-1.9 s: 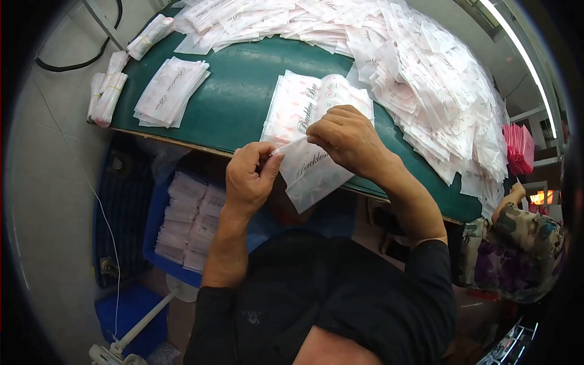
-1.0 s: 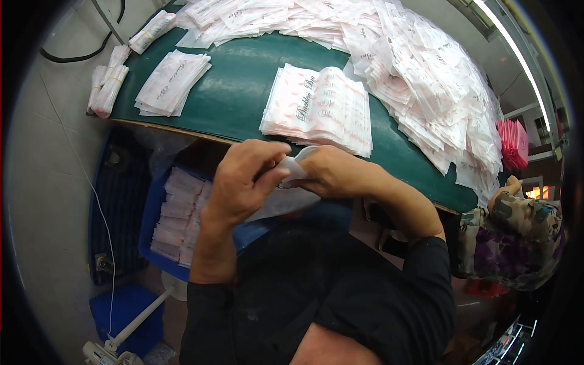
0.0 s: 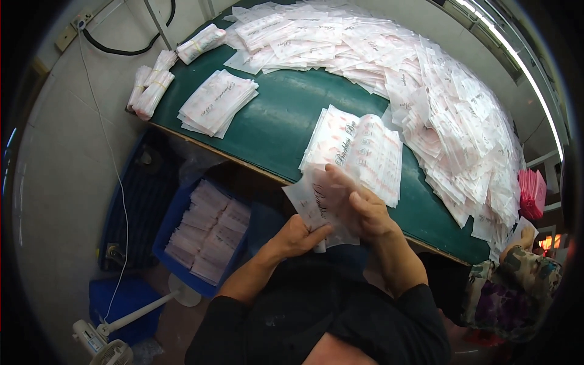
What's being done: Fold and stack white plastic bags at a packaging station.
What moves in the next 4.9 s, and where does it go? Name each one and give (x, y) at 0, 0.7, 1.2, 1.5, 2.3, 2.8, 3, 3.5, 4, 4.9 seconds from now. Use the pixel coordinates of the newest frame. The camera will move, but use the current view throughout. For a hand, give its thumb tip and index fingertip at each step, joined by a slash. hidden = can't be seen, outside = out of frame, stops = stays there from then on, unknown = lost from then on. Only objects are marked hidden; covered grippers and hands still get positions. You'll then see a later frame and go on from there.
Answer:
white printed plastic bag: (336, 142) (336, 142) (349, 152) (342, 188) (326, 211) (323, 209) (318, 214) (299, 201) (318, 208) (364, 175)
left hand: (329, 230)/(332, 218) (335, 142)/(321, 131) (324, 140)/(320, 136) (326, 170)/(321, 167) (314, 217)/(309, 215) (318, 215)/(316, 212) (331, 219)/(329, 214) (321, 243)/(311, 216) (320, 244)/(322, 228) (327, 188)/(328, 186)
right hand: (360, 189)/(329, 168) (425, 102)/(427, 90) (359, 171)/(355, 160) (345, 165)/(348, 159) (327, 217)/(324, 214) (339, 225)/(334, 216) (333, 225)/(335, 219) (331, 224)/(309, 209) (337, 216)/(314, 191) (420, 154)/(416, 157)

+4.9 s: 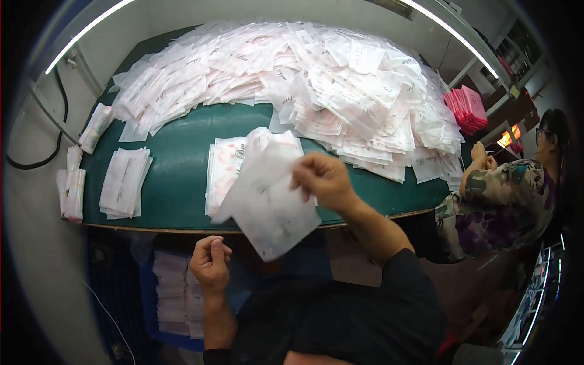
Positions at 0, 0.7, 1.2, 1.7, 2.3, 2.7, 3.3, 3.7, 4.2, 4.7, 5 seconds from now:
white printed plastic bag: (228, 164) (248, 169) (253, 221) (248, 255) (249, 262) (236, 249) (213, 264) (221, 250) (229, 250) (233, 254) (240, 248)
left hand: (218, 242)/(221, 238) (217, 196)/(205, 189) (215, 232)/(206, 230) (207, 266)/(202, 263) (209, 278)/(203, 275) (200, 280)/(195, 279) (246, 286)/(234, 273) (241, 281)/(232, 267) (233, 280)/(232, 274) (235, 283)/(238, 282) (245, 277)/(247, 276)
right hand: (296, 169)/(294, 174) (249, 201)/(241, 192) (237, 218)/(237, 213) (222, 265)/(208, 265) (221, 274)/(213, 278) (244, 266)/(240, 264) (209, 292)/(180, 281) (223, 277)/(184, 253) (223, 267)/(190, 247) (225, 275)/(194, 250) (224, 262)/(194, 232)

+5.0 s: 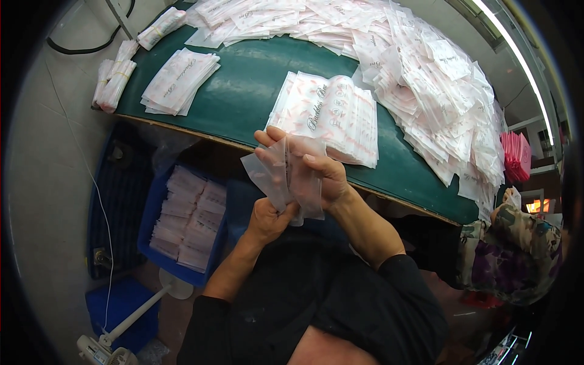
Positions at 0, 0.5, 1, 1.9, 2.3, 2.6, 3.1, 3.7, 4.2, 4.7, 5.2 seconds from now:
white printed plastic bag: (289, 176) (316, 150) (439, 56) (439, 56) (439, 56) (439, 56) (439, 56) (439, 56) hidden hidden hidden
white printed plastic bag: (304, 105) (304, 105) (304, 105) (310, 174) (294, 189) (281, 185) (256, 182) (322, 135) (438, 57) stops
white printed plastic bag: hidden hidden hidden hidden hidden (300, 104) (300, 104) (300, 104) (300, 104) (317, 115) (300, 168)
left hand: (296, 202)/(296, 203) (291, 171)/(283, 175) (290, 118)/(276, 108) (288, 146)/(281, 144) (271, 171)/(265, 168) (253, 187)/(248, 186) (277, 217)/(265, 183) (281, 160)/(284, 165) (288, 112)/(276, 103) (311, 110)/(302, 108) (285, 160)/(278, 157)
right hand: (308, 160)/(269, 127) (366, 128)/(365, 138) (411, 58)/(416, 49) (317, 140)/(321, 133) (290, 172)/(281, 164) (314, 177)/(312, 169) (282, 208)/(250, 187) (360, 113)/(355, 119) (367, 65)/(368, 49) (335, 126)/(332, 108) (313, 151)/(308, 142)

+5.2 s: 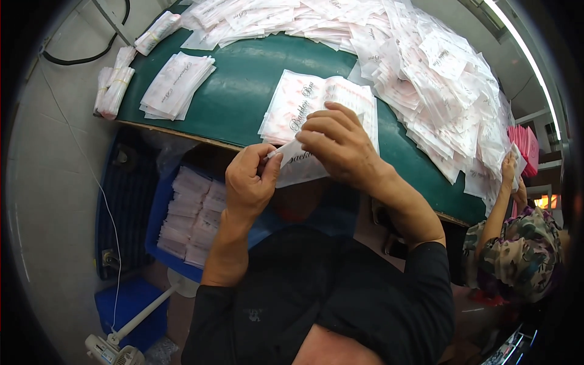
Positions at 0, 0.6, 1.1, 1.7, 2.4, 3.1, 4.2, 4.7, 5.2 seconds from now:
white printed plastic bag: (301, 162) (293, 173) (280, 165) (301, 171) (296, 149) (428, 42) hidden hidden hidden
white printed plastic bag: hidden hidden (295, 101) (295, 101) (295, 101) (295, 101) (319, 96) (302, 164) (249, 206)
left hand: (281, 155)/(273, 152) (262, 182)/(258, 178) (288, 194)/(284, 178) (275, 162)/(275, 154) (291, 173)/(288, 167) (287, 120)/(281, 122) (283, 104)/(272, 102) (271, 142)/(264, 139) (256, 172)/(249, 169)
right hand: (308, 146)/(302, 137) (295, 199)/(291, 188) (299, 165)/(266, 141) (321, 160)/(291, 141) (333, 137)/(300, 95) (461, 29)/(454, 34) (335, 125)/(330, 114) (310, 133)/(309, 125) (266, 175)/(259, 169)

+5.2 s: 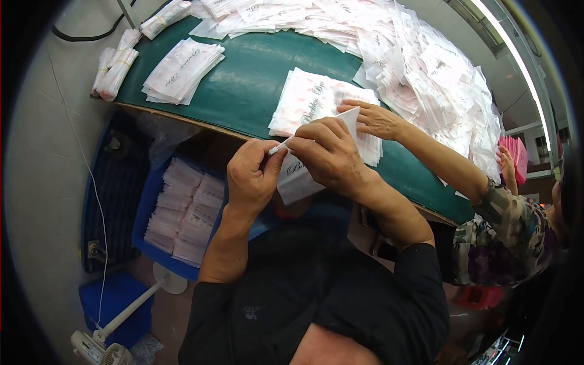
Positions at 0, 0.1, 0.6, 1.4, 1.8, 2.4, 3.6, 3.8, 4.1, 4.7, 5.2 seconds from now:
white printed plastic bag: (303, 171) (301, 176) (311, 195) (318, 149) (310, 159) (329, 154) hidden hidden hidden hidden hidden
white printed plastic bag: hidden hidden hidden (357, 117) (357, 117) (357, 117) (357, 117) (357, 113) (359, 135) (318, 171) (304, 177)
left hand: (286, 150)/(279, 146) (286, 154)/(281, 150) (297, 174)/(295, 166) (308, 192)/(295, 156) (317, 186)/(316, 165) (330, 186)/(328, 169) (358, 104)/(349, 89) (359, 102)/(355, 93) (370, 105)/(367, 102) (313, 144)/(308, 141) (278, 167)/(273, 165)
right hand: (296, 153)/(293, 145) (295, 157)/(292, 146) (312, 180)/(315, 168) (330, 171)/(312, 159) (346, 155)/(310, 127) (368, 136)/(329, 113) (385, 89)/(385, 71) (373, 122)/(373, 101) (379, 105)/(382, 91) (329, 143)/(328, 138) (310, 187)/(305, 175)

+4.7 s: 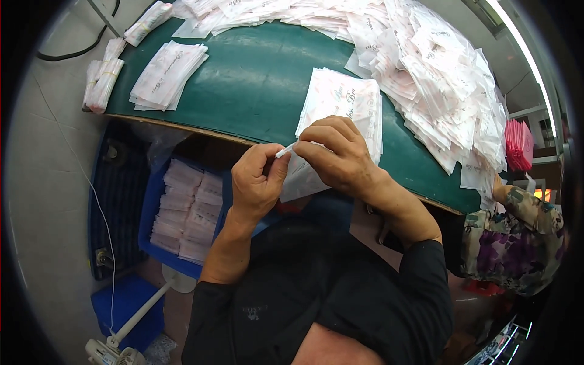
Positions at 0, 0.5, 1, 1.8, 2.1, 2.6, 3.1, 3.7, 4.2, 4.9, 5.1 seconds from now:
white printed plastic bag: (306, 173) (292, 180) (279, 146) (400, 38) hidden hidden hidden hidden hidden hidden hidden
white printed plastic bag: (342, 100) (342, 100) (342, 100) (342, 100) (342, 100) (355, 115) (327, 163) (302, 175) (299, 167) (303, 152) (309, 146)
left hand: (288, 153)/(283, 149) (249, 184)/(243, 182) (270, 196)/(260, 163) (291, 144)/(290, 152) (312, 106)/(304, 101) (352, 107)/(345, 102) (311, 146)/(304, 144) (292, 171)/(286, 167) (295, 177)/(294, 172) (313, 181)/(314, 167) (314, 147)/(311, 136)
right hand: (306, 152)/(301, 148) (289, 199)/(281, 188) (292, 200)/(261, 167) (442, 31)/(434, 30) (414, 36)/(421, 22) (369, 108)/(372, 88) (344, 134)/(347, 124) (305, 174)/(302, 168) (313, 185)/(310, 172) (348, 142)/(306, 97) (341, 142)/(323, 136)

